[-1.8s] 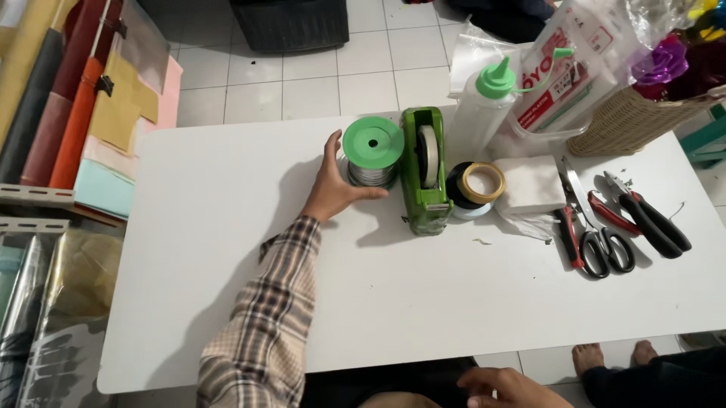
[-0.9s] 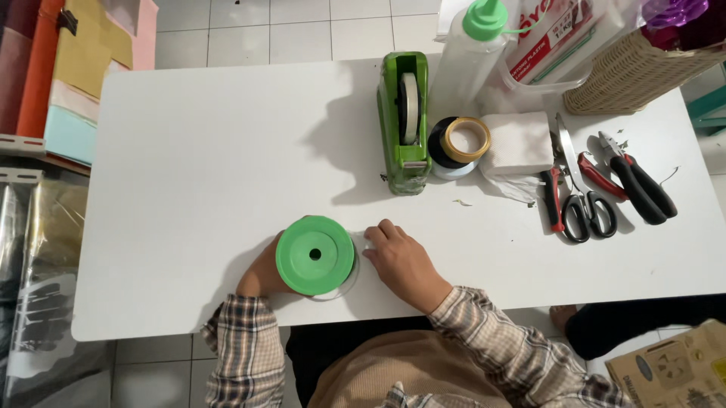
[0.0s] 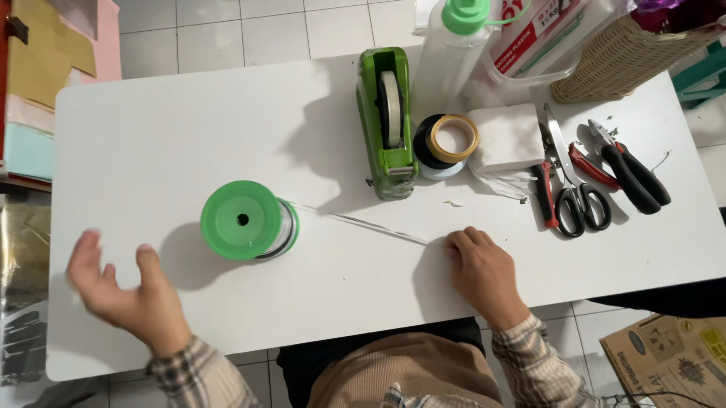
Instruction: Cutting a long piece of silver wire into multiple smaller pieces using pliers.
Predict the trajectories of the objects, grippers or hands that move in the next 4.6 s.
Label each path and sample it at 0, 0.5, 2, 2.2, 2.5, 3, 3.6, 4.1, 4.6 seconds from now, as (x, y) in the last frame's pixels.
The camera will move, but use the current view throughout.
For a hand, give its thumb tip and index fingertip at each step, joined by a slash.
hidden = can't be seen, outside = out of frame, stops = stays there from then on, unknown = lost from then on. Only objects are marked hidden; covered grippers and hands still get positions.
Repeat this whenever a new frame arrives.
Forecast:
green wire spool: (250, 221) (228, 237) (201, 292) stops
long silver wire: (372, 227) (376, 238) (399, 245) (391, 252) (348, 213) (368, 261) (436, 266) (451, 283) (373, 271)
left hand: (146, 261)/(95, 242) (250, 269)/(252, 230) (294, 283)/(295, 284) (281, 303)/(281, 302) (258, 311)/(263, 302) (246, 321)/(249, 327) (330, 304)/(335, 305) (357, 303)/(361, 299) (370, 277)/(370, 276)
right hand: (453, 254)/(454, 254) (490, 261)/(485, 263) (524, 233)/(521, 233) (511, 234)/(512, 238) (446, 247)/(448, 248) (487, 237)/(483, 235) (567, 247)/(560, 244) (383, 318)/(363, 300) (379, 280)/(377, 278)

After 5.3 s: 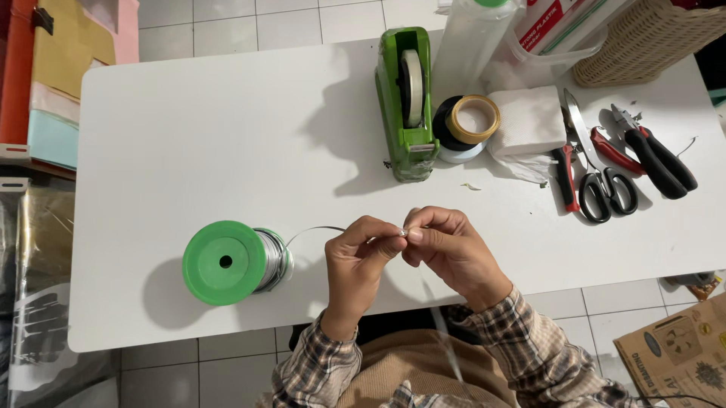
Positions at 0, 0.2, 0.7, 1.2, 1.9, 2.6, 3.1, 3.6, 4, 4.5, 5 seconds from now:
long silver wire: (404, 232) (402, 222) (345, 232) (235, 229) (418, 170) (167, 255) (243, 192) (402, 220) (411, 182) (420, 185) (424, 198)
left hand: (409, 244)/(403, 237) (415, 235)/(411, 222) (341, 207)/(334, 200) (34, 232)/(3, 238) (316, 131)/(326, 129) outside outside (366, 233)/(396, 217) (390, 202)/(405, 185) (408, 203)/(417, 191) (417, 223)/(427, 220)
right hand: (410, 238)/(408, 242) (408, 229)/(407, 235) (346, 230)/(331, 233) (356, 235)/(347, 249) (517, 227)/(501, 229) (390, 215)/(385, 228) (447, 193)/(443, 194) (413, 228)/(406, 227) (430, 191)/(429, 191) (425, 198)/(428, 167) (438, 230)/(405, 177)

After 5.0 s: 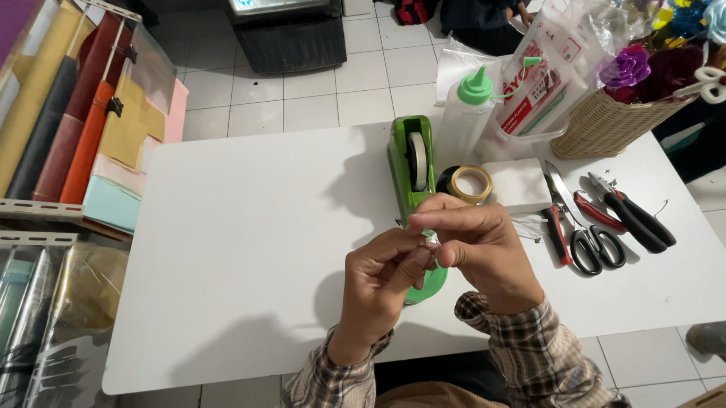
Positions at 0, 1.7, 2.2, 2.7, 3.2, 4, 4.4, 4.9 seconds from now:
green wire spool: (427, 283) (427, 283) (427, 283) (427, 283) (427, 283) (335, 253) (330, 261) (334, 247)
long silver wire: (431, 240) (389, 187) (397, 255) (444, 240) (425, 255) (513, 263) (489, 244) (481, 238)
left hand: (427, 259)/(434, 258) (360, 248)/(372, 256) (404, 260)/(406, 283) (401, 288)/(401, 279) (346, 283)/(346, 283) (384, 280)/(298, 226) (336, 303)/(348, 233) (346, 286)/(352, 222)
right hand: (442, 260)/(417, 225) (622, 57)/(639, 49) (419, 259)/(391, 245) (470, 222)/(470, 229) (441, 250)/(438, 252) (646, 266)/(630, 277) (601, 230)/(595, 239) (582, 222)/(583, 231)

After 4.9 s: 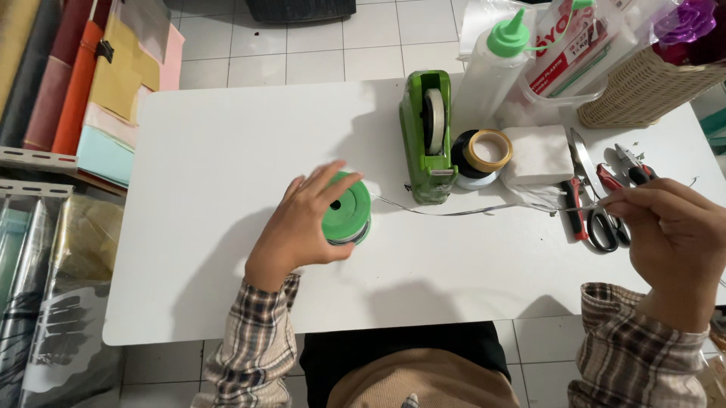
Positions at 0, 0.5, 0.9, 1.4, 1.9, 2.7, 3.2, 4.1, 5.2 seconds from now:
green wire spool: (341, 211) (323, 215) (324, 234) (299, 219) (318, 236) stops
long silver wire: (499, 209) (492, 186) (492, 156) (533, 180) (466, 258) (463, 243) (427, 242) (334, 293) (433, 249)
left hand: (351, 253)/(360, 185) (356, 199)/(295, 192) (299, 277)/(358, 222) (322, 236)/(279, 181) (359, 243)/(343, 190) (465, 260)/(447, 242) (440, 252)/(442, 239) (84, 334)/(44, 332) (396, 264)/(420, 258)
right hand: (615, 197)/(616, 206) (555, 178)/(552, 187) (658, 114)/(656, 118) (716, 180)/(709, 194) (549, 249)/(542, 250) (475, 247)/(463, 251) (430, 251)/(420, 263) (473, 279)/(461, 285) (448, 256)/(437, 253)

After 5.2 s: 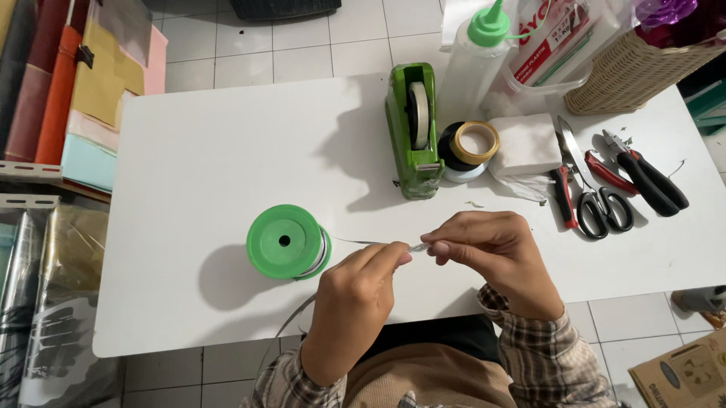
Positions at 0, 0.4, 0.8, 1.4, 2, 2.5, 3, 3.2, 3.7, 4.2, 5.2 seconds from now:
green wire spool: (288, 241) (288, 241) (288, 241) (288, 241) (288, 241) (288, 241) (288, 241) (288, 241) (288, 241) (288, 241) (264, 193)
long silver wire: (417, 247) (418, 242) (419, 249) (421, 251) (426, 196) (461, 196) (476, 195) (480, 208) (462, 204) (498, 256) (525, 269)
left hand: (382, 264)/(406, 257) (379, 256)/(401, 241) (402, 256)/(411, 243) (421, 272)/(418, 302) (380, 233)/(381, 218) (381, 247)/(387, 246) (355, 238)/(359, 238) (357, 251)/(357, 249) (351, 251)/(354, 253) (372, 267)/(372, 278) (302, 222)/(262, 199)
right hand: (432, 254)/(421, 252) (414, 264)/(405, 249) (425, 262)/(425, 258) (428, 262)/(412, 262) (565, 119)/(508, 157) (669, 96)/(645, 119) (697, 147)/(683, 158) (693, 160)/(684, 170) (631, 179)/(666, 196) (381, 271)/(376, 258) (464, 262)/(444, 270)

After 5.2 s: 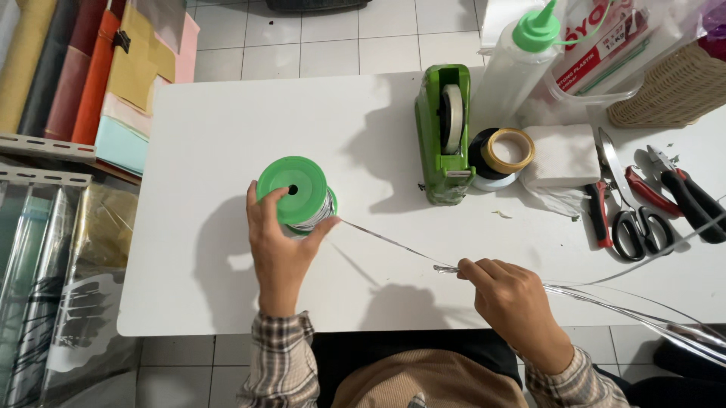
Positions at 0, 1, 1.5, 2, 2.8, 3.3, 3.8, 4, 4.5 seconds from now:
green wire spool: (296, 194) (287, 207) stops
long silver wire: (556, 289) (524, 275) (465, 265) (459, 261) (446, 276) (444, 284) (300, 328) (406, 229) (406, 237)
left hand: (327, 222)/(289, 196) (477, 270)/(471, 268) (468, 284)/(484, 272) (450, 282)/(463, 250) (444, 289)/(471, 276) outside (93, 399)/(96, 380) (354, 311)/(273, 243) (360, 275)/(321, 232)
right hand: (489, 275)/(469, 282) (559, 280)/(536, 282) (472, 282)/(460, 292) (463, 279)/(450, 287) (449, 283)/(443, 297) (400, 389)/(385, 388) (406, 304)/(406, 304) (463, 266)/(461, 275) (475, 268)/(470, 287)

